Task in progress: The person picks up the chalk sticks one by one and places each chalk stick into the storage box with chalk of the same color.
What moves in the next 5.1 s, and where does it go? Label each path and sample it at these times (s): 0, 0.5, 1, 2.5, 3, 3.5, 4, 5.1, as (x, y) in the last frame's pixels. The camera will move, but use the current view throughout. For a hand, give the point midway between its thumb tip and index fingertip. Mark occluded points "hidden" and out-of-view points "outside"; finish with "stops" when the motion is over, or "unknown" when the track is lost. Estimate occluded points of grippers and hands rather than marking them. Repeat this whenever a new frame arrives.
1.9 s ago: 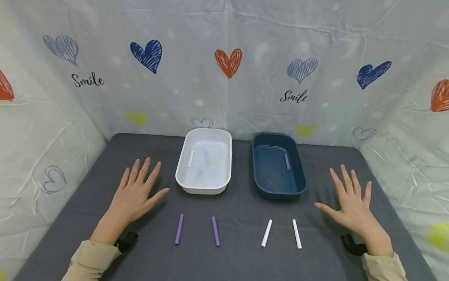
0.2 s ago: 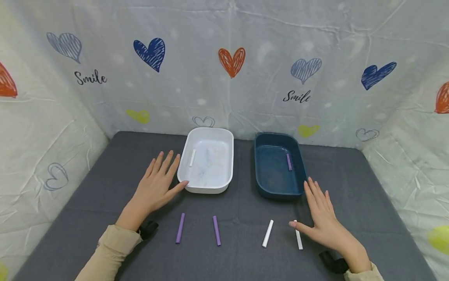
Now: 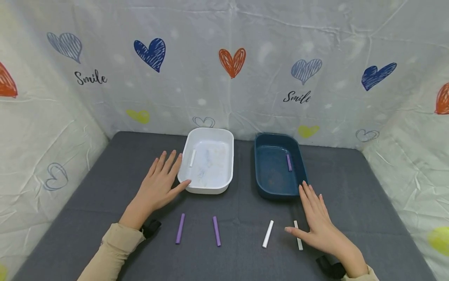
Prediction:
white chalk stick: (268, 234) (268, 234) (268, 234) (267, 230) (258, 224) (248, 220) (240, 212) (227, 193)
right hand: (277, 204) (269, 212) (257, 225) (250, 224) (243, 219) (234, 214) (227, 206) (213, 188)

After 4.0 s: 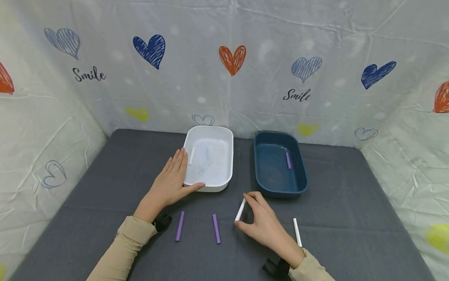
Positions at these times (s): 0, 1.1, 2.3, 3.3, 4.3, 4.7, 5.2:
white chalk stick: (240, 210) (227, 191) (217, 163) (209, 145) (211, 146) (209, 151) (208, 155)
right hand: (227, 204) (213, 186) (204, 162) (197, 144) (198, 144) (197, 150) (195, 154)

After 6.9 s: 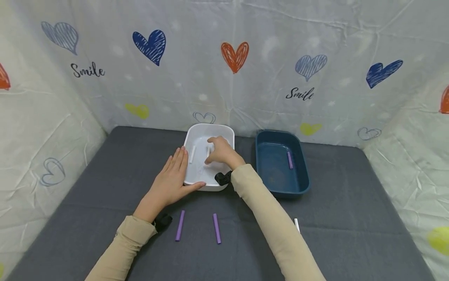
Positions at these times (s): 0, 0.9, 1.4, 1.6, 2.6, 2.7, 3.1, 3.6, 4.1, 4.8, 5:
right hand: (195, 151) (202, 155) (212, 164) (218, 167) (275, 193) (278, 195) (283, 203) (277, 213) (278, 220) (279, 221) (277, 224)

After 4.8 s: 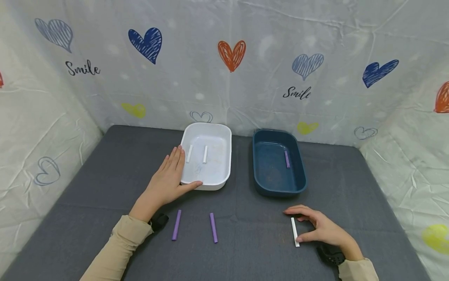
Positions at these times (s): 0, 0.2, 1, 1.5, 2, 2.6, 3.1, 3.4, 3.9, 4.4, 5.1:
white chalk stick: (295, 232) (295, 232) (295, 232) (295, 231) (294, 231) (295, 230) (294, 230) (295, 229) (292, 227) (285, 222) (277, 216)
right hand: (275, 220) (274, 223) (273, 228) (273, 228) (273, 227) (274, 226) (273, 225) (274, 224) (270, 222) (264, 218) (257, 214)

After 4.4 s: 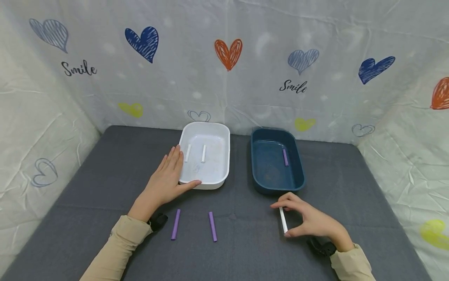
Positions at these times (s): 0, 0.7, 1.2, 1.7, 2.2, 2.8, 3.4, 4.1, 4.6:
white chalk stick: (283, 220) (275, 214) (268, 209) (259, 205) (253, 200) (246, 191) (238, 179) (232, 167) (228, 157)
right hand: (263, 216) (256, 212) (248, 208) (240, 204) (234, 199) (226, 190) (220, 178) (214, 165) (213, 155)

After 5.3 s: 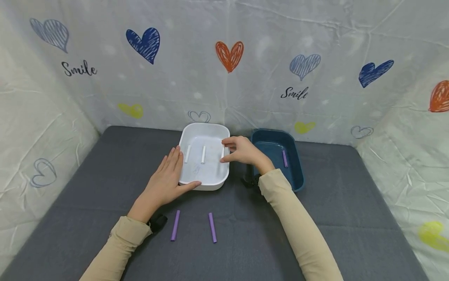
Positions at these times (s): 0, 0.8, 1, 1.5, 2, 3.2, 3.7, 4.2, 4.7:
right hand: (208, 150) (204, 154) (204, 151) (205, 156) (207, 157) (206, 157) (199, 151) (198, 146) (208, 138)

